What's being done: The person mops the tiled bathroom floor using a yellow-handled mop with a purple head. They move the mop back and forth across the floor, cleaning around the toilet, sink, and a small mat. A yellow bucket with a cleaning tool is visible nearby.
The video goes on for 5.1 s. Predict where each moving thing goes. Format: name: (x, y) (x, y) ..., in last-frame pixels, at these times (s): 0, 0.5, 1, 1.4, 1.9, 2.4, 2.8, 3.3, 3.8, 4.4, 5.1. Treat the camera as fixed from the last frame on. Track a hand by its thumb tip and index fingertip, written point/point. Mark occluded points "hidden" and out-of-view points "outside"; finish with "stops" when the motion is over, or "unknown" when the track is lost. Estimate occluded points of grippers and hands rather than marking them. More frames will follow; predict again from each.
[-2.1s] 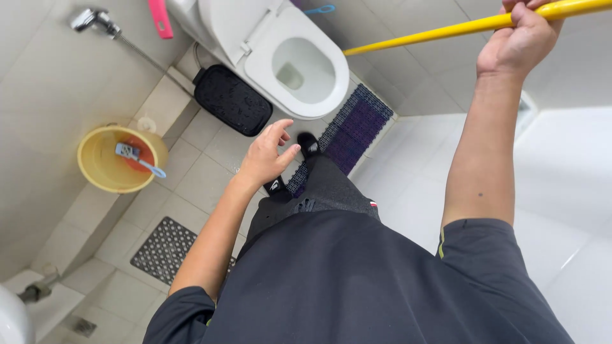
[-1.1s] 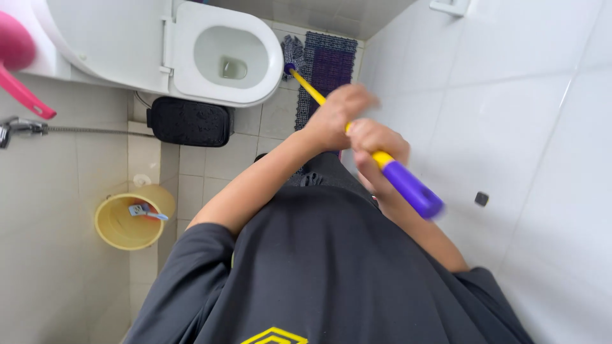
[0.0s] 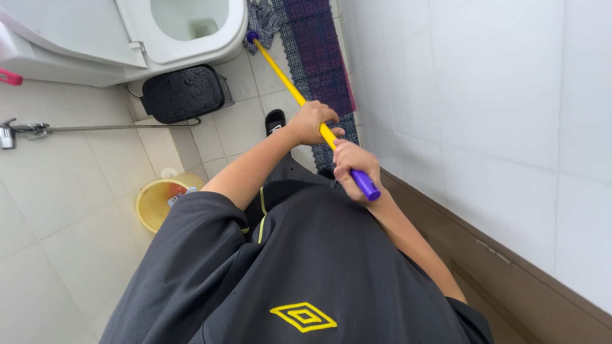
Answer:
yellow-handled string mop: (292, 89) (340, 156) (305, 121) (226, 44) outside outside outside (229, 36) (330, 137) (313, 121) (274, 73)
left hand: (342, 136)/(336, 125) (389, 207)/(385, 191) (361, 167)/(362, 161) (296, 87)/(306, 61) (39, 2)/(25, 7) (29, 11)/outside (168, 6)/outside (311, 106)/(310, 92) (384, 205)/(388, 199) (352, 177)/(354, 175) (322, 134)/(316, 118)
right hand: (336, 169)/(345, 175) (416, 255)/(415, 257) (391, 206)/(391, 205) (277, 72)/(290, 77) outside outside outside (247, 94)/(267, 95) (423, 256)/(414, 248) (366, 213)/(369, 212) (310, 159)/(317, 164)

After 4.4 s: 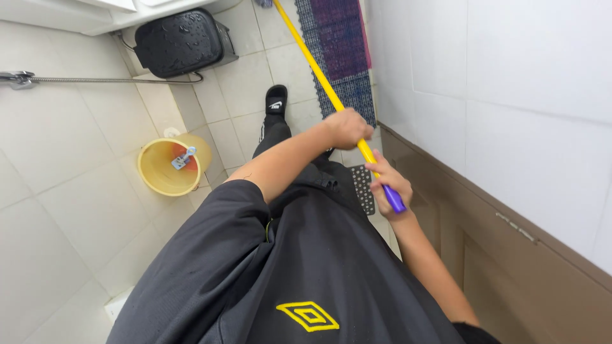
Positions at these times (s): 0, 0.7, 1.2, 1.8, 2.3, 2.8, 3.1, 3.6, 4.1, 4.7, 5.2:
yellow-handled string mop: (318, 73) (269, 7) (288, 93) (310, 80) (275, 3) (295, 77) (307, 127) (247, 21) (243, 88) (322, 212) (281, 112)
left hand: (361, 141)/(363, 138) (328, 88)/(321, 69) (346, 176)/(343, 165) (362, 194)/(369, 191) (309, 107)/(312, 99) (354, 172)/(353, 162) (361, 217)/(365, 207) (295, 127)/(298, 119) (321, 155)/(311, 151) (379, 285)/(376, 275) (328, 184)/(330, 181)
right hand: (372, 181)/(375, 180) (307, 115)/(315, 121) (328, 227)/(332, 221) (378, 230)/(368, 227) (306, 113)/(303, 116) (351, 195)/(347, 198) (364, 250)/(360, 252) (283, 139)/(279, 137) (287, 207)/(293, 185) (373, 332)/(381, 336) (319, 211)/(327, 222)

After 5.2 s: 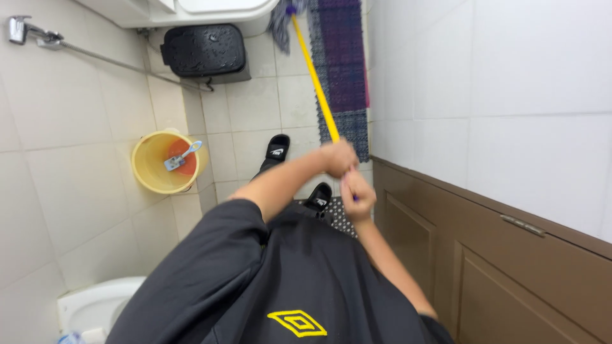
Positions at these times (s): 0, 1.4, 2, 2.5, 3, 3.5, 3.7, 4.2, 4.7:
yellow-handled string mop: (318, 87) (327, 94) (333, 120) (354, 171) (316, 119) (353, 201) (348, 191) (307, 57) (289, 14)
left hand: (344, 171)/(346, 168) (354, 180)/(351, 177) (367, 197)/(363, 193) (415, 260)/(408, 253) (364, 196)/(357, 191) (400, 283)/(391, 272) (391, 270)/(384, 260) (335, 139)/(329, 135) (326, 88)/(314, 86)
right hand: (344, 180)/(350, 192) (359, 195)/(364, 206) (371, 218)/(375, 229) (443, 285)/(441, 296) (381, 208)/(379, 221) (414, 319)/(420, 334) (396, 310)/(406, 322) (320, 147)/(326, 159) (298, 91)/(305, 106)

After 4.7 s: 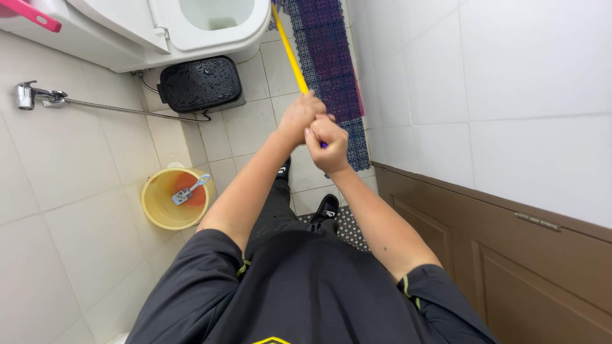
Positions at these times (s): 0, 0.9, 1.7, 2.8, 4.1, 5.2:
yellow-handled string mop: (292, 59) (350, 185) (298, 52) (349, 170) (313, 72) (330, 96)
left hand: (331, 118)/(319, 117) (397, 268)/(391, 260) (323, 104)/(318, 106) (392, 253)/(384, 242) (329, 142)/(341, 122) (350, 169)/(351, 163)
right hand: (310, 130)/(319, 142) (409, 299)/(417, 307) (307, 118)/(320, 125) (378, 270)/(391, 266) (335, 128)/(336, 124) (356, 165)/(352, 170)

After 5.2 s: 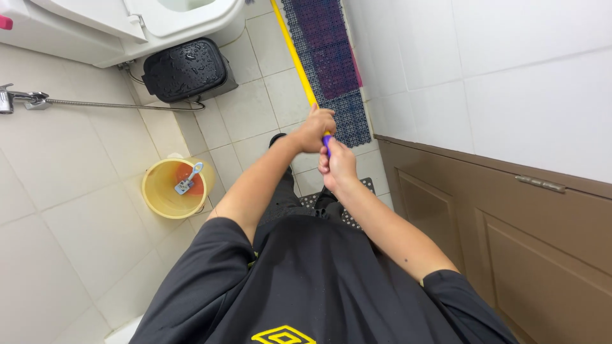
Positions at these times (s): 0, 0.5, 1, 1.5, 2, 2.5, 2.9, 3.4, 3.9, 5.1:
yellow-handled string mop: (298, 65) (305, 104) (315, 130) (267, 41) (312, 148) (362, 208) (323, 161) (300, 153) (360, 228) (317, 191)
left hand: (331, 143)/(330, 136) (347, 192)/(346, 186) (364, 232)/(364, 222) (304, 113)/(303, 107) (363, 224)/(357, 215) (426, 298)/(424, 282) (384, 239)/(381, 228) (349, 224)/(346, 216) (424, 304)/(417, 288) (366, 240)/(365, 234)
right hand: (332, 138)/(329, 144) (347, 197)/(342, 201) (370, 230)/(362, 233) (301, 107)/(299, 110) (365, 241)/(361, 224) (431, 309)/(435, 288) (383, 252)/(390, 237) (344, 247)/(352, 224) (433, 328)/(436, 303) (370, 264)/(374, 248)

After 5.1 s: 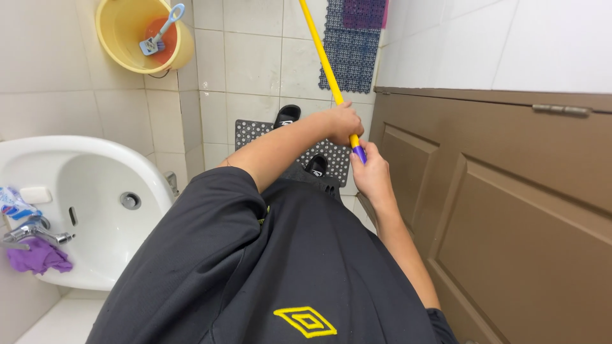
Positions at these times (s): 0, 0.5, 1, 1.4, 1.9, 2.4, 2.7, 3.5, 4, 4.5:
yellow-handled string mop: (323, 57) (353, 165) (340, 135) (313, 116) (327, 153) (254, 115) (293, 157) (273, 119) (345, 190) (316, 122)
left hand: (350, 144)/(351, 139) (394, 277)/(391, 258) (381, 227)/(382, 218) (353, 203)/(351, 195) (400, 247)/(400, 235) (316, 179)/(313, 172) (366, 244)/(365, 231) (314, 187)/(314, 179) (382, 288)/(377, 270) (333, 215)/(332, 205)
right hand: (353, 154)/(361, 141) (402, 287)/(410, 270) (388, 240)/(395, 227) (353, 223)/(360, 205) (408, 260)/(415, 241) (311, 204)/(315, 185) (365, 260)/(368, 242) (315, 206)/(315, 191) (389, 299)/(393, 286) (336, 227)/(341, 214)

